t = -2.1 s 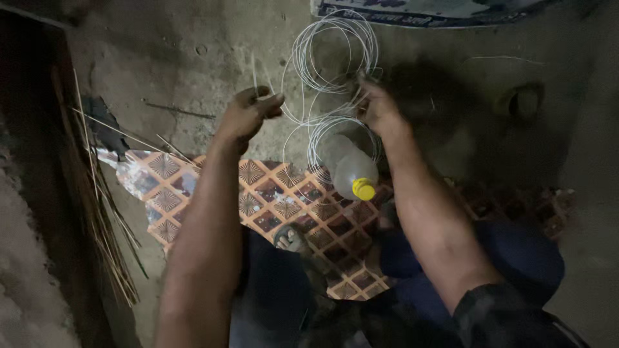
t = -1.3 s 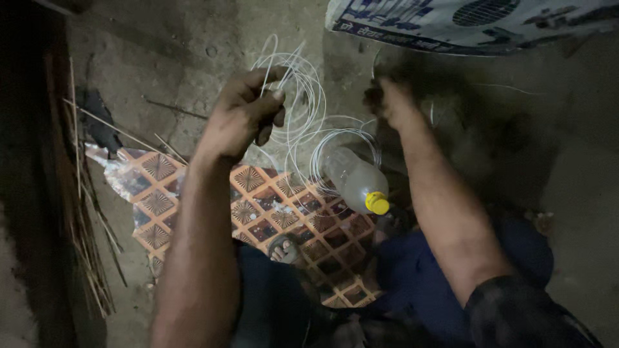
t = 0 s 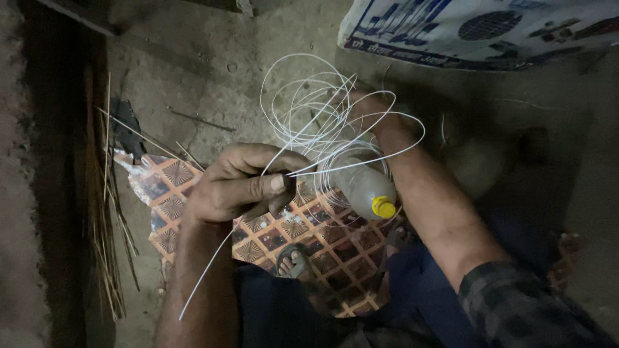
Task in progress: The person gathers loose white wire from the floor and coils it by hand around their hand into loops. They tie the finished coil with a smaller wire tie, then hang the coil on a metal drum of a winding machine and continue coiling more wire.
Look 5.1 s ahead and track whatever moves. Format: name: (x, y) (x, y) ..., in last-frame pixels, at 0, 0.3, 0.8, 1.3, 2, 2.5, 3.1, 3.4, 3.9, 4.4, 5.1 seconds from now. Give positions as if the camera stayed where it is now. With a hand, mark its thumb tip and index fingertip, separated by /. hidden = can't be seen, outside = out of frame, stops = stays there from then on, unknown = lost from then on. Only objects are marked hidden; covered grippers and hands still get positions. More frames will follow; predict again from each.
loose white wire coil: (319, 111) (341, 106) (433, 92) (441, 104) (456, 79) (469, 87) (456, 105) (447, 116) (423, 161) (448, 164) (455, 177)
left hand: (280, 179)/(309, 165) (289, 179)/(308, 155) (289, 129)/(299, 94) (265, 104)/(278, 74) (313, 132)/(292, 99) (192, 108)/(233, 81) (170, 123)/(192, 88) (231, 119)/(254, 113) (285, 146)/(286, 129) (329, 167)/(333, 162) (340, 176)/(336, 164)
right hand: (343, 98)/(343, 95) (364, 88)/(355, 91) (447, 151)/(473, 26) (473, 77)/(454, 81) (526, 55)/(491, 47) (510, 56)/(489, 44) (494, 68)/(472, 67) (478, 83)/(467, 86) (450, 174)/(442, 172) (478, 155)/(463, 150) (482, 183)/(466, 179)

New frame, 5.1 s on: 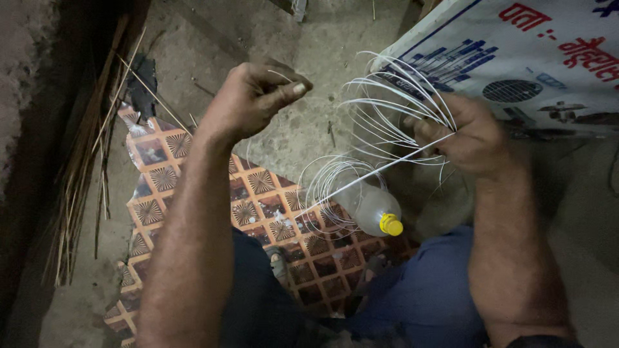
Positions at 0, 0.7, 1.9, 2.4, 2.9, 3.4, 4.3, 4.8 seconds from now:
loose white wire coil: (401, 114) (434, 105) (419, 87) (415, 88) (415, 87) (414, 85) (450, 64) (444, 67)
left hand: (305, 91)/(304, 86) (275, 69)/(270, 89) (314, 42)/(343, 43) (371, 103)/(375, 38) (402, 182)/(402, 131) (325, 75)/(317, 50) (250, 22)/(257, 35) (285, 41)/(278, 53)
right hand: (422, 126)/(411, 124) (517, 121)/(489, 125) (447, 88)/(438, 79) (435, 103)/(428, 91) (439, 91)/(432, 81) (440, 97)/(432, 76) (483, 69)/(464, 70) (477, 69)/(458, 73)

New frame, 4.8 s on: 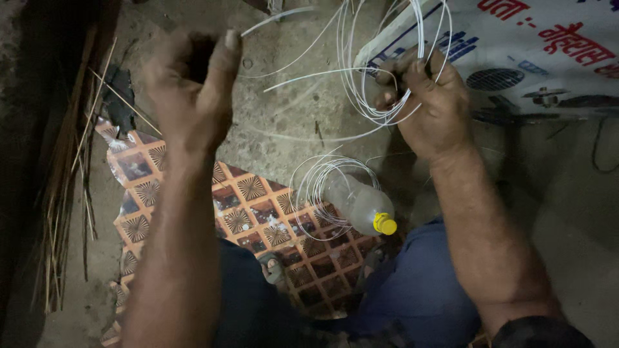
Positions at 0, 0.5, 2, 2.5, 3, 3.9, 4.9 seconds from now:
loose white wire coil: (389, 60) (400, 56) (329, 82) (324, 96) (381, 84) (381, 60) (387, 108)
left hand: (228, 43)/(225, 55) (180, 32)/(176, 33) (334, 94)/(330, 99) (308, 135)/(303, 138) (305, 120)/(300, 107) (194, 71)/(132, 52) (274, 88)/(274, 78)
right hand: (422, 60)/(406, 66) (426, 58)/(409, 62) (312, 157)/(311, 118) (365, 96)/(411, 27) (428, 54)/(424, 50) (443, 29)/(438, 47) (442, 64)/(421, 76)

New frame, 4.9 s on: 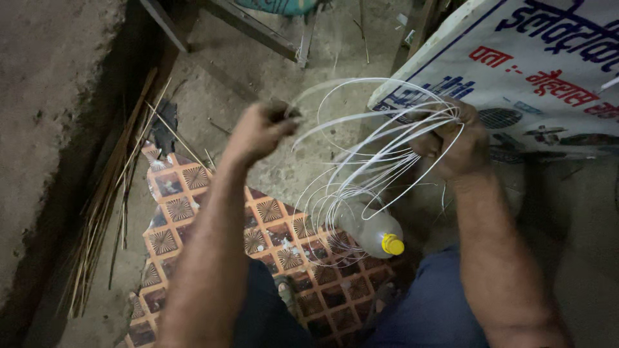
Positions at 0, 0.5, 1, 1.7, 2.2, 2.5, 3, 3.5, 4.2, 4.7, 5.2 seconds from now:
loose white wire coil: (392, 143) (390, 96) (400, 85) (350, 112) (351, 149) (321, 183) (321, 191) (310, 189) (325, 185) (335, 189) (334, 190)
left hand: (296, 124)/(296, 116) (250, 80)/(263, 101) (229, 129)/(230, 144) (279, 142)/(290, 137) (278, 137)/(253, 140) (346, 192)/(303, 133) (326, 196)/(329, 186) (306, 163)/(305, 171) (321, 172)/(320, 182) (330, 175)/(329, 184) (334, 175)/(332, 184)
right hand: (436, 108)/(419, 117) (443, 88)/(426, 100) (461, 74)/(440, 87) (396, 132)/(386, 115) (402, 136)/(391, 156) (345, 193)/(342, 194) (330, 185)/(335, 177) (382, 212)/(382, 199) (383, 246)/(388, 246) (382, 246)/(384, 246) (390, 246)/(389, 244)

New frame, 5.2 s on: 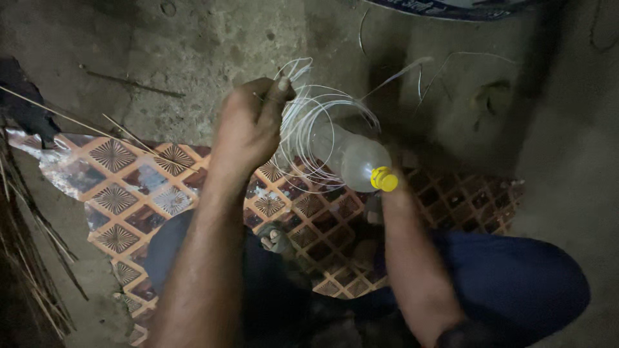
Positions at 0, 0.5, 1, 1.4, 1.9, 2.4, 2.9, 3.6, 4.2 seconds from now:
loose white wire coil: (290, 104) (299, 120) (287, 115) (297, 116) (253, 100) outside hidden hidden hidden
white wire coil with tie: (336, 139) (355, 150) (365, 160) (376, 155) hidden hidden hidden hidden hidden
left hand: (284, 84)/(285, 97) (327, 125)/(318, 127) (309, 109)/(296, 107) (327, 113)/(312, 114) (272, 115)/(282, 131) outside unknown
right hand: (366, 142)/(364, 140) (394, 130)/(388, 128) (399, 130)/(391, 130) (400, 131)/(389, 133) (427, 153)/(403, 140) outside unknown

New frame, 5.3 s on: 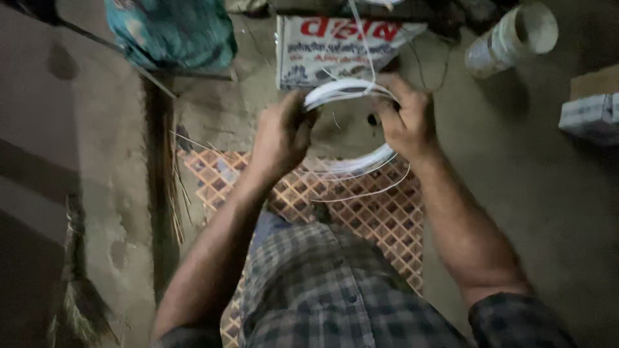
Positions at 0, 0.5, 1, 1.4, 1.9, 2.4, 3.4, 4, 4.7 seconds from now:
loose white wire coil: (348, 128) (284, 141) (280, 136) (289, 126) (301, 117) (309, 88) (306, 99) (334, 110) (357, 91)
white wire coil with tie: (353, 128) (289, 141) (285, 137) (293, 127) (306, 119) (312, 92) (307, 104) (336, 115) (359, 96)
left hand: (312, 111)/(312, 98) (267, 109)/(279, 91) (260, 108)/(277, 77) (277, 94)/(292, 81) (297, 94)/(297, 92) (283, 57)/(287, 51) (277, 72)/(284, 67) (309, 73)/(312, 67) (329, 53)/(332, 48)
right hand: (373, 96)/(371, 83) (308, 110)/(310, 97) (307, 98)/(301, 98) (308, 81)/(311, 79) (340, 69)/(357, 63) (329, 94)/(323, 75) (318, 120)/(326, 111) (352, 95)/(355, 127) (368, 102)/(382, 77)

